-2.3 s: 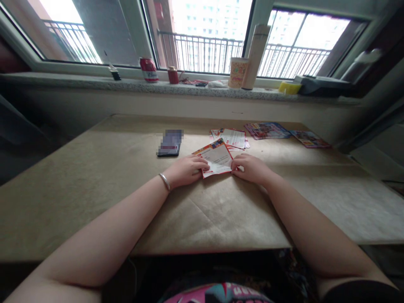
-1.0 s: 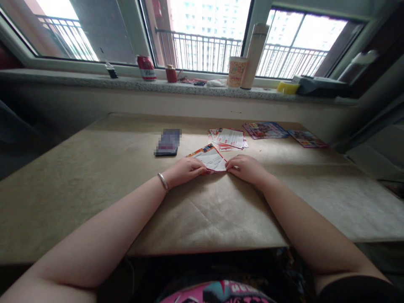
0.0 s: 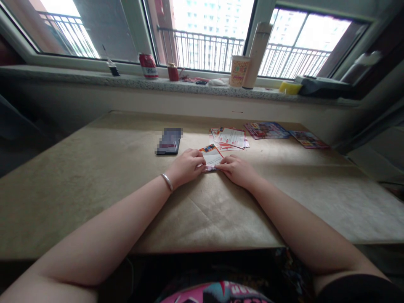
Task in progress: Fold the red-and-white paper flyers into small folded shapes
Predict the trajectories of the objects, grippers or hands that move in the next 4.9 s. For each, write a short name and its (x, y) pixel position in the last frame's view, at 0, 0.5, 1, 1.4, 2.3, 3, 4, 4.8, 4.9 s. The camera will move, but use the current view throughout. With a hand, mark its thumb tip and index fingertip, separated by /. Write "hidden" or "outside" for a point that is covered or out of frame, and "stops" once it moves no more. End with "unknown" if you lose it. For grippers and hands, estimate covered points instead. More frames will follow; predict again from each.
left hand: (205, 166)/(205, 168) (207, 169)/(209, 169) (207, 169)/(208, 168) (207, 167)/(207, 166) (209, 172)/(212, 164) (213, 178)/(216, 165) (213, 178)/(216, 164) (211, 179)/(216, 168) (211, 179)/(217, 168)
right hand: (221, 169)/(214, 169) (222, 168)/(214, 167) (221, 168)/(214, 167) (221, 167)/(217, 167) (229, 166)/(225, 168) (234, 167)/(226, 169) (226, 168)/(217, 168) stops

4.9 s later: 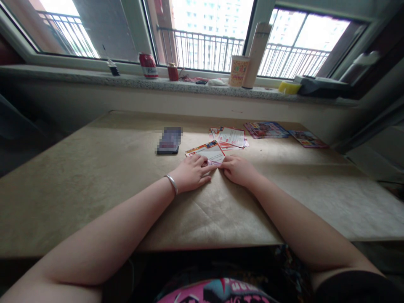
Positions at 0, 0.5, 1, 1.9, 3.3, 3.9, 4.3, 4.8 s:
left hand: (211, 178)/(217, 167) (211, 179)/(216, 168) (205, 171)/(208, 170) (195, 165)/(189, 169) (209, 165)/(204, 166) (210, 165)/(205, 166) (207, 163)/(204, 165) (206, 162)/(204, 164)
right hand: (225, 169)/(218, 170) (225, 169)/(218, 169) (225, 170)/(218, 170) (225, 169)/(218, 170) (218, 166)/(217, 167) (222, 167)/(220, 168) (229, 163)/(228, 164) (231, 160)/(230, 161)

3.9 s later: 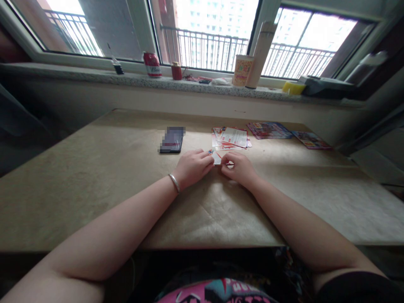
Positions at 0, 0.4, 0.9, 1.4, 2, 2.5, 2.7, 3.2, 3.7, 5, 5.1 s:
red-and-white paper flyer: (215, 157) (216, 157) (216, 156) (216, 156) (218, 157) (219, 159) (219, 161) (218, 168) (217, 164) (225, 165) (226, 165)
left hand: (214, 164)/(209, 166) (211, 162)/(207, 164) (210, 162)/(208, 164) (217, 168)/(213, 168) (210, 162)/(206, 163) (206, 159)/(203, 159) (211, 171)/(214, 165) (207, 166)/(212, 170) (207, 171)/(209, 162) (210, 169)/(213, 164) (209, 170)/(215, 164)
right hand: (225, 167)/(223, 168) (233, 163)/(231, 164) (235, 160)/(233, 161) (220, 168)/(220, 170) (232, 166)/(231, 169) (233, 168)/(235, 170) (226, 174)/(226, 175) (235, 161)/(227, 156) (234, 167)/(223, 164) (231, 161)/(234, 167) (231, 163)/(234, 166)

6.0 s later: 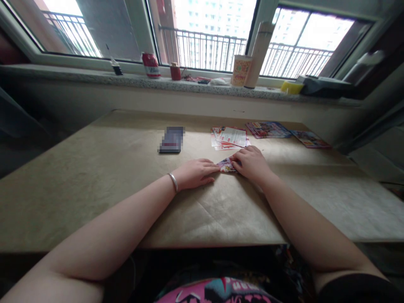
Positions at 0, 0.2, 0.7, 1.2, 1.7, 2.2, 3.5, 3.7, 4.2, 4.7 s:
red-and-white paper flyer: (227, 166) (222, 165) (226, 165) (226, 165) (228, 164) (226, 165) (227, 165) (226, 165) (228, 161) (219, 161)
left hand: (214, 180)/(223, 169) (214, 180)/(222, 170) (212, 176)/(217, 172) (212, 176)/(216, 171) (214, 176)/(220, 171) (215, 176)/(218, 172) (212, 172)/(212, 173) (210, 171)/(211, 173) (211, 170)/(212, 171) (213, 172)/(215, 171)
right hand: (232, 162)/(234, 161) (222, 166)/(226, 167) (226, 166)/(230, 167) (227, 165)/(231, 166) (222, 166)/(227, 167) (225, 165)/(229, 167) (225, 165)/(230, 167) (225, 165)/(229, 167) (218, 164)/(221, 165) (220, 170)/(221, 167)

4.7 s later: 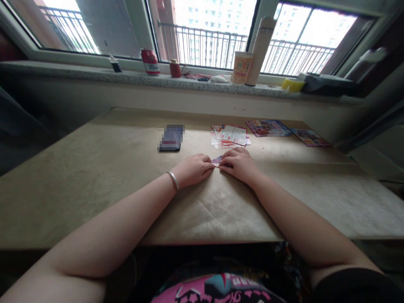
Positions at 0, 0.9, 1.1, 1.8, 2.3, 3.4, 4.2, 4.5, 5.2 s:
red-and-white paper flyer: (219, 159) (221, 155) (221, 154) stops
right hand: (220, 168)/(221, 166) (226, 162)/(225, 163) (226, 162)/(225, 163) (225, 164)/(220, 166) (223, 166)/(218, 167) (224, 167)/(217, 166) (232, 159)/(224, 160) (240, 156)/(230, 156) (242, 155)/(237, 153)

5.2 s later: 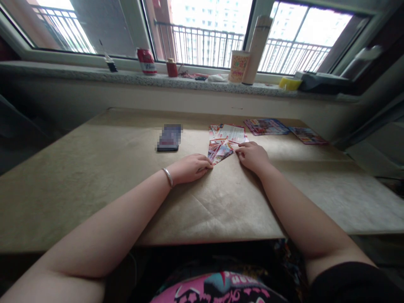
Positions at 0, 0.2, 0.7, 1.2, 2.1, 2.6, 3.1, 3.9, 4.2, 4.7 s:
red-and-white paper flyer: (220, 151) (220, 153) (218, 153) (212, 162) (221, 156) (219, 158) (215, 159) (220, 153) (220, 152) (219, 159)
left hand: (207, 170)/(213, 171) (207, 170)/(210, 170) (209, 168)/(210, 166) (209, 164)/(208, 164) (202, 158)/(201, 160) (208, 163)/(205, 163) (212, 162)/(206, 164) (203, 155)/(198, 158) (201, 156)/(197, 158) (208, 172)/(208, 172)
right hand: (240, 154)/(235, 152) (230, 157)/(227, 151) (223, 158)/(223, 159) (215, 163)/(213, 164) (232, 155)/(229, 157) (228, 159)/(225, 160) (221, 160)/(218, 161) (236, 154)/(234, 153) (241, 152)/(239, 151) (231, 152)/(228, 157)

